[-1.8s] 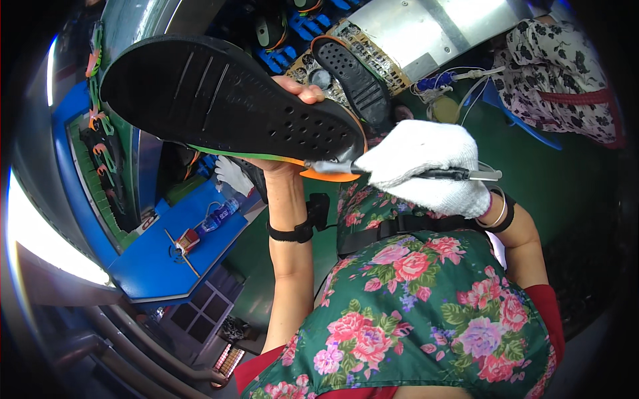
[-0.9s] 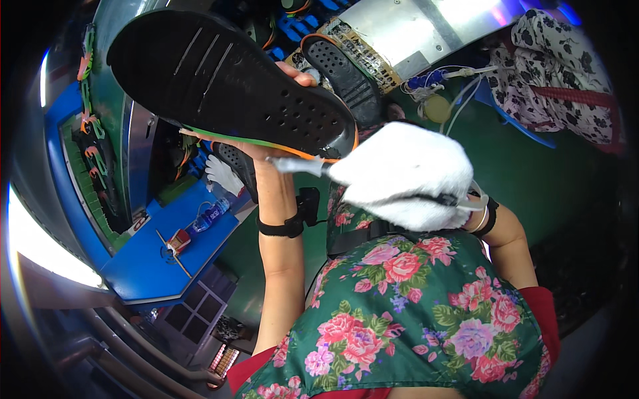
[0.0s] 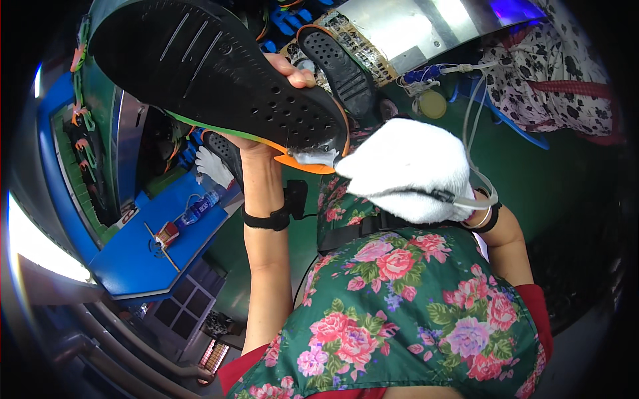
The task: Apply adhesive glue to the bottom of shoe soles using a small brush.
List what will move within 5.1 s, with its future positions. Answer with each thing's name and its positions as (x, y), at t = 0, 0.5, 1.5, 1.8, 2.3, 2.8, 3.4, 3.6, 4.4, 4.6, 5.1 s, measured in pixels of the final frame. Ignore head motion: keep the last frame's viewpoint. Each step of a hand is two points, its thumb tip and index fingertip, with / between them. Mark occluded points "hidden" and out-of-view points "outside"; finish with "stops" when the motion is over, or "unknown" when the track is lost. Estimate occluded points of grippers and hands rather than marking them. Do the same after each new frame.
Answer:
black shoe sole with orange and green trim: (225, 78) (230, 73) (309, 68) (337, 76) (315, 91) (319, 105) (299, 97) (308, 93) (257, 76) (246, 80) (216, 86)
small glue brush with feed tube: (351, 168) (344, 168) (349, 171) (346, 172) (349, 99) (358, 109) (289, 63) (273, 71) (283, 132) (284, 88) (298, 172)
left hand: (185, 109)/(264, 62) (185, 106)/(271, 54) (192, 58)/(329, 21) (263, 44)/(327, 54) (278, 76)/(337, 75) (315, 121)/(306, 97) (259, 113)/(311, 70) (279, 119)/(327, 85) (235, 107)/(290, 52) (219, 105)/(275, 42) (201, 107)/(260, 35)
right hand: (369, 187)/(360, 184) (363, 195)/(352, 196) (372, 206)/(352, 196) (371, 198)/(349, 205) (369, 112)/(359, 100) (367, 128)/(355, 118) (326, 113)/(282, 96) (314, 138)/(262, 123) (317, 154)/(286, 140) (310, 133)/(278, 113) (326, 186)/(294, 177)

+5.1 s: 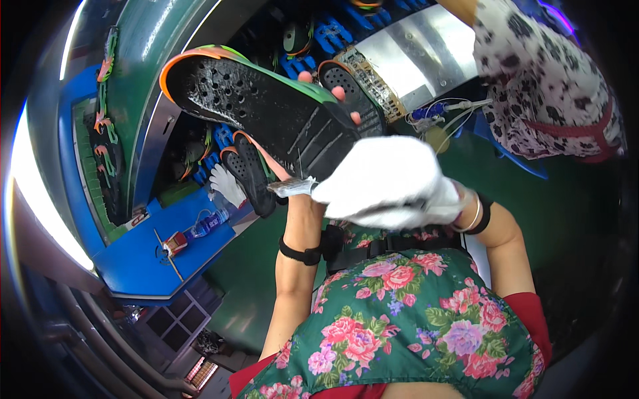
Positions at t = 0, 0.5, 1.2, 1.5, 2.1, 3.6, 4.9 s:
black shoe sole with orange and green trim: (262, 112) (268, 115) (299, 105) (332, 113) (364, 120) (248, 144) (128, 97)
small glue brush with feed tube: (329, 192) (346, 180) (354, 207) (354, 194) (358, 216) (431, 146) (408, 125)
left hand: (246, 128)/(302, 74) (237, 131)/(306, 76) (245, 118)/(339, 90) (269, 108)/(350, 97) (306, 118)/(334, 114) (221, 170)/(259, 139) (138, 114)/(106, 147)
right hand: (349, 205)/(328, 195) (359, 208)/(345, 201) (368, 218)/(354, 218) (371, 225)/(354, 218) (380, 227)/(363, 233) (446, 147)/(447, 139) (424, 127)/(416, 114)

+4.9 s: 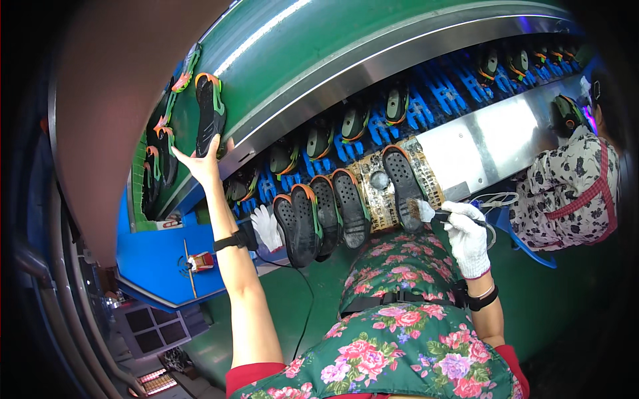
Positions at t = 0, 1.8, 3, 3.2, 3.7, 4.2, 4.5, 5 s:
black shoe sole with orange and green trim: (405, 188) (405, 188) (380, 184) (374, 192) (386, 205) (399, 224) (398, 223) (378, 209)
small glue brush with feed tube: (443, 216) (475, 203) (412, 242) (398, 254) (400, 256) (419, 242) (424, 225) (406, 249)
left hand: (215, 135)/(172, 148) (298, 94)/(297, 70) (373, 236)/(377, 220) (355, 250)/(393, 218) (323, 225)/(378, 211) (348, 235)/(405, 239) (351, 231)/(405, 232) (324, 231)/(379, 219)
right hand: (456, 219)/(452, 208) (488, 207)/(484, 197) (417, 259)/(417, 255) (406, 281)/(396, 271) (413, 264)/(410, 252) (434, 242)/(420, 230) (439, 222)/(427, 212) (430, 274)/(411, 263)

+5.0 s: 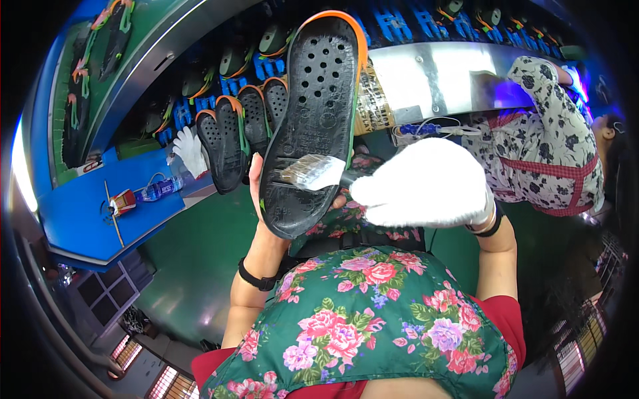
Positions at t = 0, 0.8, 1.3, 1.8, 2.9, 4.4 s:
black shoe sole with orange and green trim: (312, 125) (320, 130) (340, 148) (323, 154) (291, 118) (122, 12)
small glue brush with feed tube: (353, 182) (348, 204) (351, 175) (383, 76) (348, 158) (375, 122)
left hand: (242, 155)/(313, 138) (241, 169)/(298, 140) (271, 183)/(321, 162) (262, 170)/(331, 159) (228, 158)/(315, 127) (142, 28)/(109, 48)
right hand: (385, 217)/(361, 202) (380, 225)/(371, 222) (375, 171)/(359, 160) (403, 118)/(382, 92) (385, 203)/(351, 196) (395, 127)/(387, 109)

